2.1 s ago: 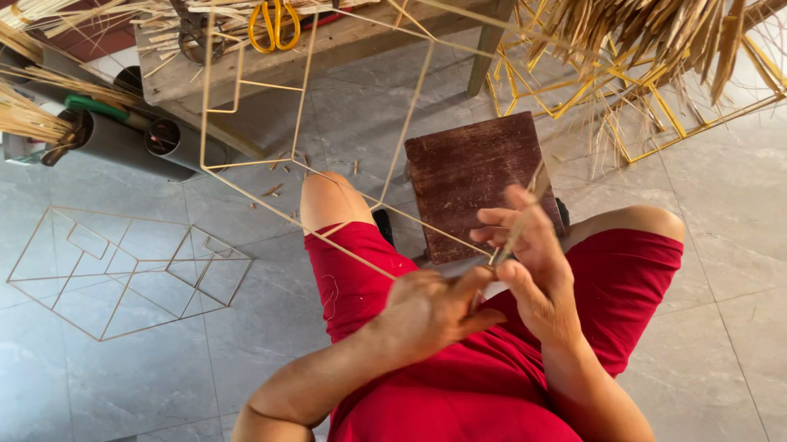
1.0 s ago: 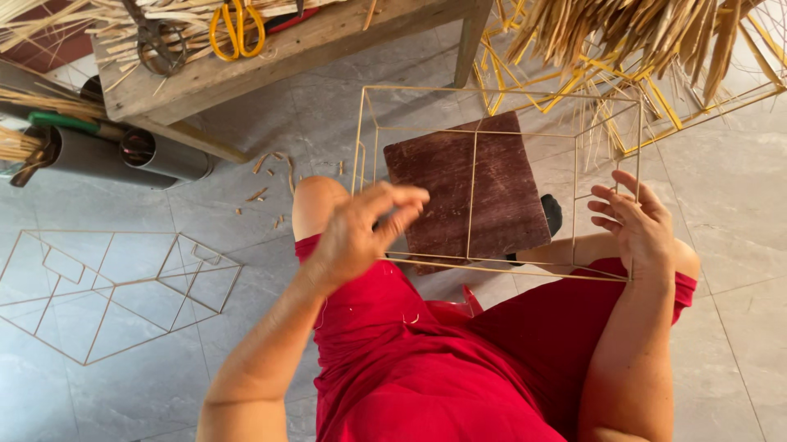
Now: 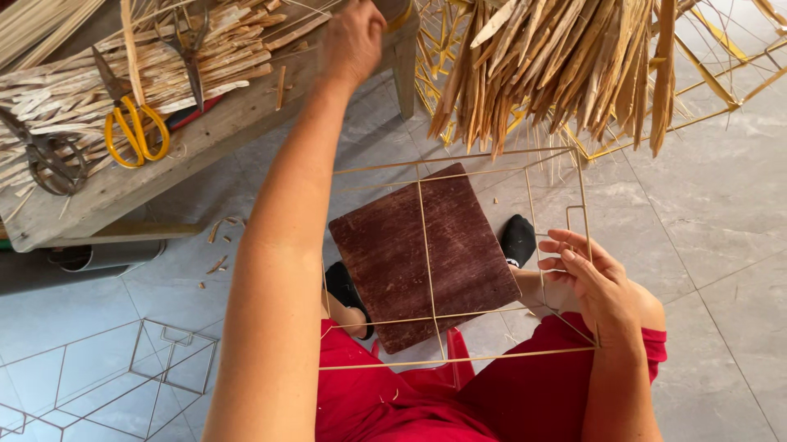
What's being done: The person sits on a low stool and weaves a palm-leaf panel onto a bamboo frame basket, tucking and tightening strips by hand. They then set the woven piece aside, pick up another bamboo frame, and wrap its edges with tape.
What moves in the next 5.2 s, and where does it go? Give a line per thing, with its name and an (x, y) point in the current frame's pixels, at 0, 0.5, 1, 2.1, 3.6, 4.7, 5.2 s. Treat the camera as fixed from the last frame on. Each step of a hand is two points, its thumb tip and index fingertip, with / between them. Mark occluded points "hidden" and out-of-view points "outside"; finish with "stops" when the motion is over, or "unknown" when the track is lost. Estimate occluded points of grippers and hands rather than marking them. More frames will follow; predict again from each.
box-shaped bamboo frame: (443, 255) (440, 252) (441, 220) (440, 302) stops
roll of yellow tape: (395, 12) (395, 45) (276, 184) (408, 348) (447, 383) (466, 394) (439, 400)
left hand: (396, 13)/(399, 10) (391, 66)/(400, 49) (274, 207)/(271, 189) (339, 362)/(382, 334) (399, 376)/(410, 359) (421, 429)/(408, 429) (411, 422)/(397, 422)
right hand: (567, 251)/(554, 234) (567, 246)/(553, 230) (577, 223)/(579, 199) (456, 432)/(468, 405) (437, 414)/(449, 403) (432, 398)/(446, 408) (428, 418)/(446, 400)

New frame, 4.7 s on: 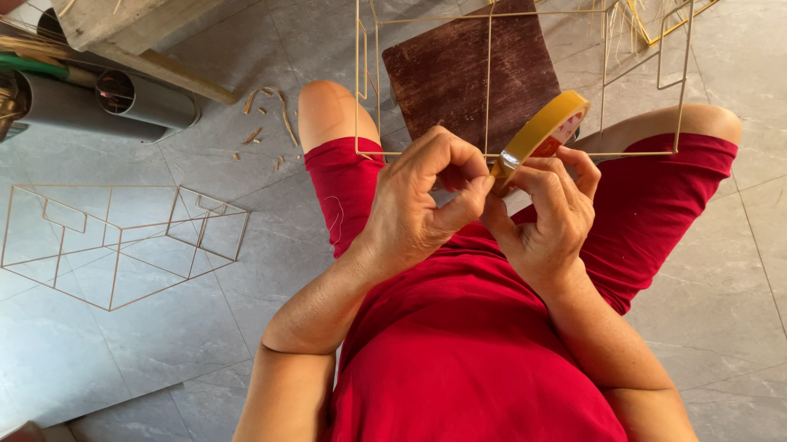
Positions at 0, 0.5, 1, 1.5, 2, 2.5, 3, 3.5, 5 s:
box-shaped bamboo frame: (519, 68) (519, 68) (519, 68) (519, 68) (504, 83) (511, 90) (513, 96) (507, 99) (511, 91)
roll of yellow tape: (541, 139) (508, 152) (478, 237) (396, 182) (394, 173) (396, 167) (675, 181) (736, 176) (700, 155)
left hand: (488, 179)/(476, 176) (476, 180)/(463, 175) (437, 234)/(433, 227) (361, 165)/(351, 159) (367, 150)/(358, 147) (368, 157)/(372, 150) (365, 157)/(369, 147) (346, 158)/(349, 150) (427, 163)/(421, 155)
right hand: (490, 183)/(509, 177) (486, 198)/(509, 171) (508, 258)/(503, 255) (413, 210)/(420, 204) (417, 193)/(425, 203) (426, 181)/(428, 191) (667, 211)/(672, 213) (704, 211)/(720, 204) (442, 169)/(438, 151)

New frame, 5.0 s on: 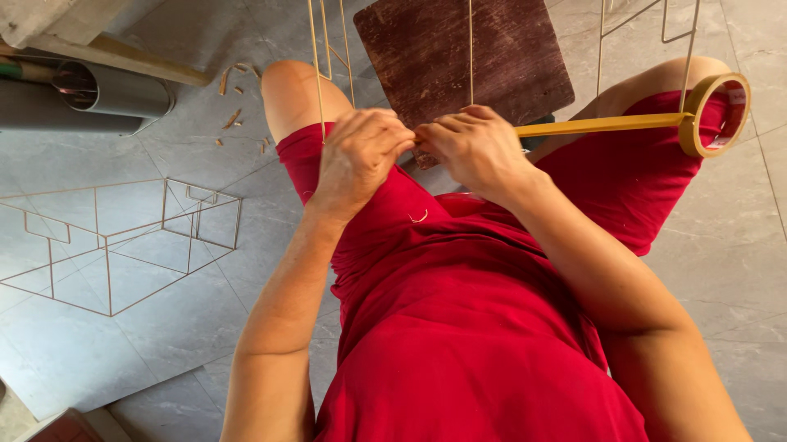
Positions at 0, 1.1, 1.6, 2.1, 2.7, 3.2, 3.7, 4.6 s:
box-shaped bamboo frame: (498, 55) (481, 38) (464, 31) (476, 44) (559, 94) (493, 106) (497, 113) (493, 119)
roll of yellow tape: (716, 115) (718, 113) (701, 109) (700, 157) (541, 261) (428, 260) (636, 261) (752, 179)
left hand: (412, 143)/(404, 134) (502, 149)/(511, 124) (639, 125)/(633, 121) (646, 209)/(621, 193) (479, 277)/(449, 258) (372, 245)/(375, 222) (386, 238)/(386, 222) (357, 214)/(364, 210)
right hand: (431, 145)/(425, 126) (615, 117)/(626, 90) (654, 131)/(662, 120) (673, 212)/(704, 181) (523, 296)/(557, 249) (429, 295)/(459, 256) (668, 346)/(664, 286) (702, 210)/(748, 205)

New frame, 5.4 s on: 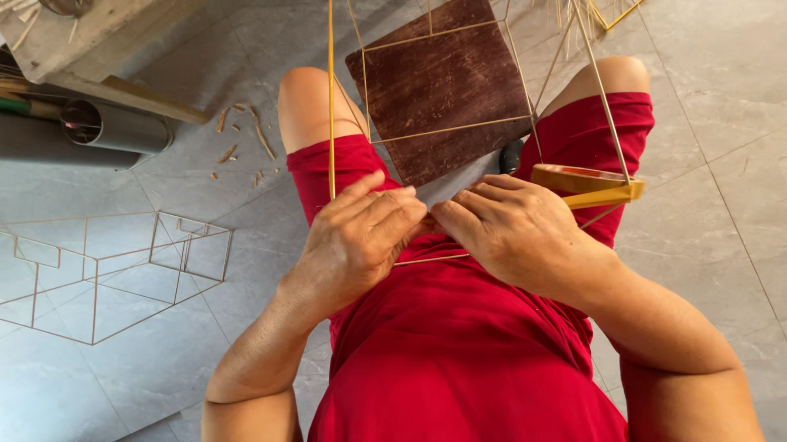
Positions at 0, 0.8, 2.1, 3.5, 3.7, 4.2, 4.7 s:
box-shaped bamboo frame: (461, 110) (458, 91) (456, 98) (458, 116) (450, 127) (498, 170) (517, 130)
roll of yellow tape: (585, 182) (585, 182) (616, 184) (589, 209) (555, 225) (437, 170) (369, 132)
left hand: (418, 227)/(421, 209) (435, 231)/(424, 221) (608, 203)/(593, 183) (575, 262)/(543, 250) (528, 296)/(497, 274) (367, 215)/(353, 188) (310, 110)/(316, 105)
right hand: (453, 229)/(442, 204) (503, 224)/(500, 199) (599, 185)/(606, 162) (582, 161)/(603, 132) (542, 171)/(569, 111) (450, 157)/(479, 129) (389, 138)/(404, 107)

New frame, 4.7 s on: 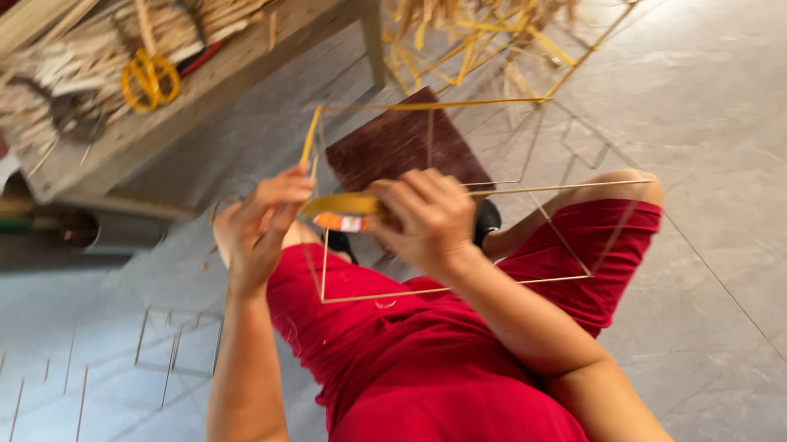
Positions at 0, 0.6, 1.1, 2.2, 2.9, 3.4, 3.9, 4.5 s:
box-shaped bamboo frame: (473, 196) (456, 169) (449, 170) (445, 172) (433, 168) (434, 170) (432, 179) (416, 175)
roll of yellow tape: (348, 212) (338, 244) (682, 176) (570, 149) (570, 149) (570, 149) (548, 157) (625, 140)
left hand: (296, 200)/(301, 195) (285, 231)/(285, 215) (289, 231)/(285, 226) (269, 224)/(276, 219) (394, 197)/(383, 193) (343, 213)/(332, 208) (490, 183)/(501, 149) (583, 143)/(576, 131)
right hand: (366, 214)/(376, 189) (336, 295)/(352, 255) (672, 208)/(690, 200) (613, 153)/(626, 143) (412, 198)/(402, 180) (533, 168)/(520, 142) (596, 161)/(597, 129) (646, 132)/(636, 124)

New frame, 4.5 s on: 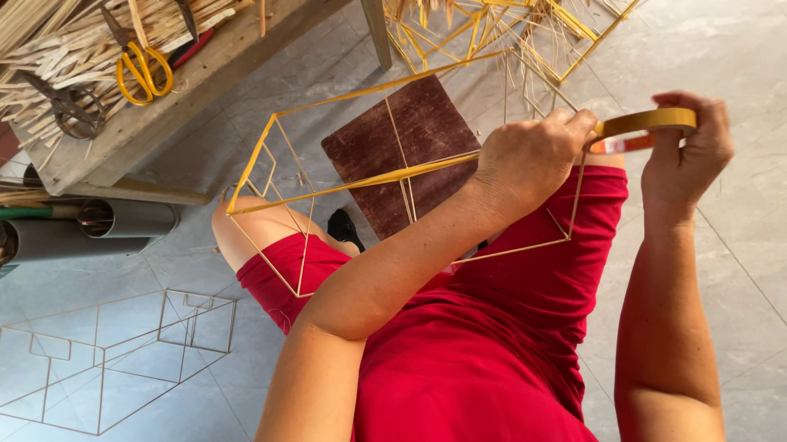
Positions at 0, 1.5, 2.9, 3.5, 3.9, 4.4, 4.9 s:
box-shaped bamboo frame: (412, 169) (418, 202) (420, 202) (417, 188) (417, 181) (406, 179) (410, 180)
roll of yellow tape: (642, 130) (402, 357) (592, 246) (591, 259) stops
left hand: (592, 136)/(584, 123) (355, 340)/(349, 311) (322, 291)/(314, 290) (398, 282)/(387, 271) (392, 286)/(380, 281) (335, 285)/(361, 254) (387, 286)/(401, 251)
right hand: (668, 120)/(657, 111) (428, 383)/(448, 355) (595, 273)/(599, 260) (425, 271)/(407, 241) (406, 281)/(398, 262) (394, 280)/(377, 248) (453, 271)/(442, 242)

